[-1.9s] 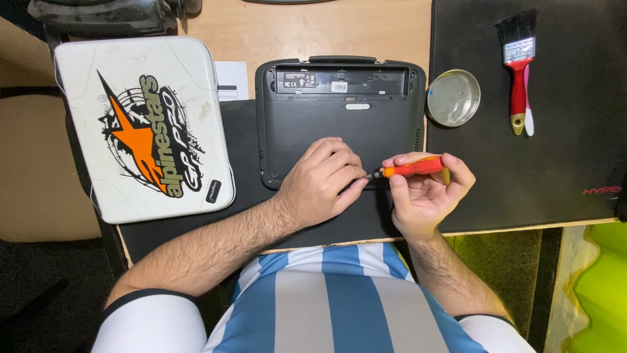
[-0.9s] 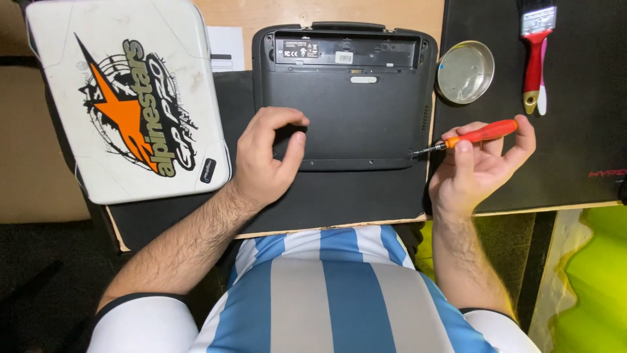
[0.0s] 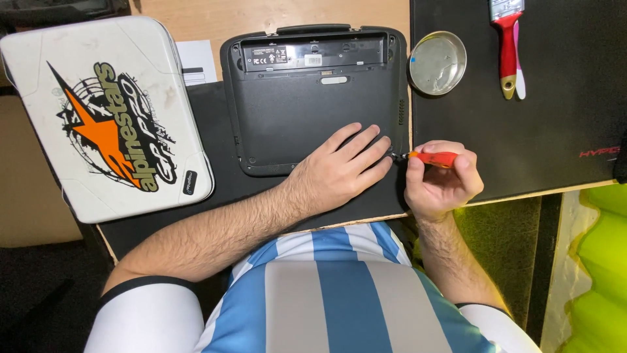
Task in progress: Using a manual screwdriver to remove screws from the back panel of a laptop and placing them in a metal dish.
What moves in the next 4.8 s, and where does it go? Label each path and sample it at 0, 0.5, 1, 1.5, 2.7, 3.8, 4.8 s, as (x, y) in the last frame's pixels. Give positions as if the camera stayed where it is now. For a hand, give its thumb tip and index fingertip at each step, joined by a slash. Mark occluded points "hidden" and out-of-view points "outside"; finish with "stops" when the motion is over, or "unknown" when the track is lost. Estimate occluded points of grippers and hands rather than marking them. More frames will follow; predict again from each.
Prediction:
red and orange screwdriver: (429, 159) (424, 158) (422, 158) (416, 163) (420, 159) stops
right hand: (413, 156)/(463, 158) (411, 155)/(453, 160) (409, 156)/(446, 162) (405, 160)/(437, 166) (409, 156)/(442, 157) (406, 159)/(437, 159) (406, 157)/(436, 151)

